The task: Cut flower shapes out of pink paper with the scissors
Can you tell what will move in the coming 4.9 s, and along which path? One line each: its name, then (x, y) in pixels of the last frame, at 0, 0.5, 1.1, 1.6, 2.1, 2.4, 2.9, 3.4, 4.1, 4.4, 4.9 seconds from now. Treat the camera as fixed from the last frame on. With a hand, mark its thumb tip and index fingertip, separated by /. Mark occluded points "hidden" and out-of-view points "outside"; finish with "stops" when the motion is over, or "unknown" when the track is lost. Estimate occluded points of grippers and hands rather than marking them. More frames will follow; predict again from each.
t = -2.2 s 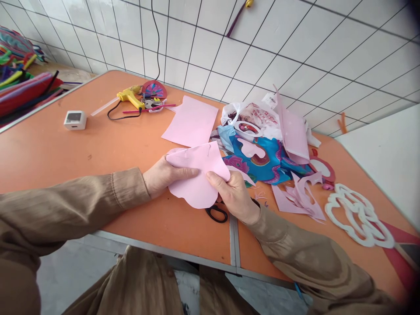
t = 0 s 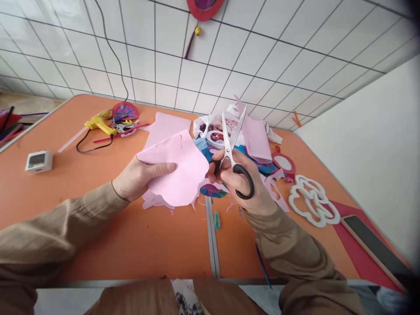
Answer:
pink flower-shaped paper cutout: (178, 169) (189, 166) (188, 165) (185, 159) (183, 158) (183, 158) (183, 157) (183, 157) (187, 164) stops
black-handled scissors: (230, 156) (247, 150) (234, 150) (217, 166) (213, 166) (211, 167) (210, 166) (212, 163) (222, 162) stops
left hand: (180, 165)/(181, 154) (194, 161)/(193, 149) (192, 160)/(193, 149) (186, 155)/(185, 138) (185, 153)/(181, 137) (184, 154)/(181, 137) (184, 153)/(183, 140) (186, 153)/(183, 140) (189, 159)/(192, 149) (188, 159)/(192, 146) (188, 157)/(192, 150)
right hand: (219, 171)/(216, 160) (222, 162)/(229, 153) (230, 157)/(222, 154) (214, 182)/(206, 176) (209, 181)/(202, 178) (205, 182)/(203, 182) (204, 181)/(202, 180) (210, 178)/(206, 175) (229, 177)/(218, 178) (228, 179)/(217, 179) (226, 177)/(217, 179)

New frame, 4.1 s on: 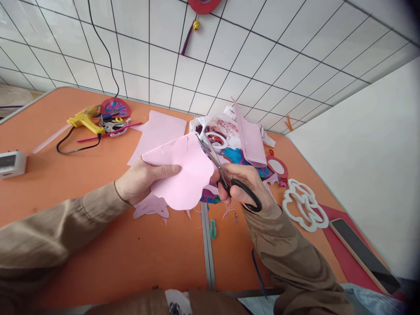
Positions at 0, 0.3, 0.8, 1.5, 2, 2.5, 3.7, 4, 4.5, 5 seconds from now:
right hand: (231, 190)/(216, 187) (229, 192)/(215, 187) (226, 190)/(214, 187) (224, 193)/(214, 187) (227, 193)/(217, 187) (225, 193)/(216, 188) (216, 191)/(216, 189) (214, 193)/(216, 189) stops

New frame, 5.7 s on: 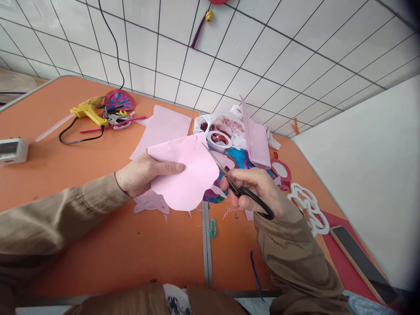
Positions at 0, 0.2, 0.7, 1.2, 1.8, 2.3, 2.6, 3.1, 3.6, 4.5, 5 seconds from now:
pink flower-shaped paper cutout: (186, 171) (186, 171) (186, 172) (186, 172) (187, 173) (186, 173) (186, 174) (185, 175) (185, 175) (184, 177) (183, 180)
left hand: (190, 167)/(195, 152) (190, 168)/(195, 153) (188, 170)/(193, 158) (189, 169)/(194, 154) (189, 170)/(194, 157) (189, 171)/(194, 158) (189, 171)/(194, 158) (188, 171)/(195, 156) (188, 172)/(194, 158) (187, 174)/(203, 156) (187, 177)/(200, 161)
right hand: (239, 203)/(226, 194) (239, 202)/(225, 194) (239, 203)/(224, 193) (234, 202)/(222, 192) (230, 203)/(222, 193) (224, 202)/(224, 194) (226, 201)/(225, 195) (226, 202)/(226, 196) (226, 203)/(225, 196) (228, 206)/(226, 197) (230, 215)/(227, 201)

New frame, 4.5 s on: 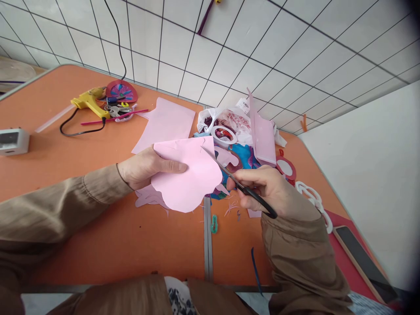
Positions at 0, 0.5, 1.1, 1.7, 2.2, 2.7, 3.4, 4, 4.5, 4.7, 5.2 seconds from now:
pink flower-shaped paper cutout: (188, 172) (187, 175) (185, 176) (185, 177) (185, 178) (184, 177) (183, 177) (181, 169) (175, 153) (176, 154) (176, 144)
black-handled scissors: (237, 183) (237, 185) (237, 187) (237, 188) (237, 188) (237, 189) (237, 189) (237, 187) (247, 183) (239, 190) (196, 212)
left hand: (192, 169)/(208, 150) (192, 172)/(204, 156) (191, 173)/(212, 159) (191, 173)/(210, 159) (190, 175)/(208, 162) (190, 177)/(206, 161) (190, 177)/(204, 163) (186, 166)/(196, 152) (181, 149)/(192, 133) (181, 152)/(190, 137) (178, 141)/(183, 126)
right hand: (234, 202)/(229, 193) (235, 211)/(231, 197) (233, 206)/(232, 198) (235, 210)/(233, 199) (234, 209)/(234, 200) (235, 212)/(233, 200) (240, 215)/(233, 200) (249, 211)/(229, 197) (267, 212)/(236, 191) (254, 221)/(225, 197) (211, 218)/(197, 212)

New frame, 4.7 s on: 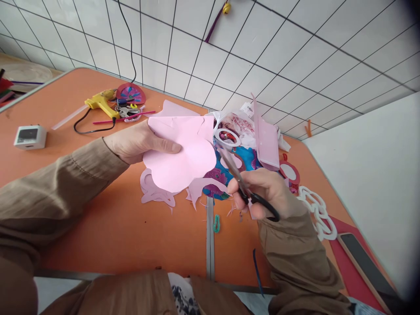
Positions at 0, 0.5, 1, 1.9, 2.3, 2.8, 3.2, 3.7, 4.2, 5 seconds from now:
pink flower-shaped paper cutout: (182, 152) (183, 143) (190, 148) (196, 166) (193, 161) (196, 165) (198, 172) (199, 173) (203, 172) (200, 192)
black-handled scissors: (242, 186) (200, 210) (178, 225) stops
left hand: (188, 150)/(196, 137) (185, 140)/(190, 127) (195, 146)/(193, 136) (196, 163)/(189, 164) (195, 158)/(190, 151) (197, 161)/(191, 159) (201, 169)/(193, 168) (203, 170)/(196, 166) (196, 155)/(197, 172) (207, 182)/(203, 179)
right hand: (255, 217)/(228, 196) (213, 217)/(200, 211) (186, 217)/(188, 225) (212, 169)/(214, 173) (236, 157)/(223, 166) (213, 174)/(207, 185) (202, 173)/(201, 179) (200, 174)/(199, 179) (206, 174)/(210, 181) (213, 173)/(212, 184)

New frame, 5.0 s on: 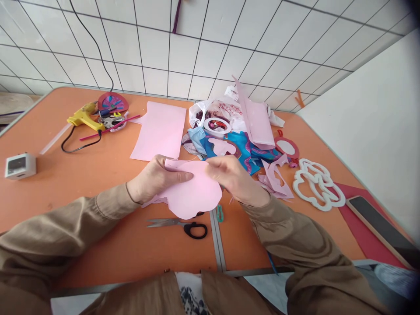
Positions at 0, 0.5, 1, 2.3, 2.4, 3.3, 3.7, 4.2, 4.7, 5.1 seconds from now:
pink flower-shaped paper cutout: (193, 187) (185, 168) (183, 164) (186, 175) (186, 176) (185, 174) (185, 174) (185, 174) stops
black-handled scissors: (180, 222) (179, 223) hidden (212, 158) (214, 158) (213, 157) (213, 157) (215, 155) stops
left hand: (198, 176)/(195, 174) (184, 155)/(187, 145) (181, 149)/(185, 139) (187, 160)/(192, 151) (188, 161)/(194, 150) (187, 159)/(190, 152) (187, 161)/(191, 149) (186, 159)/(191, 151) stops
right hand: (202, 166)/(205, 177) (191, 221)/(185, 220) unknown

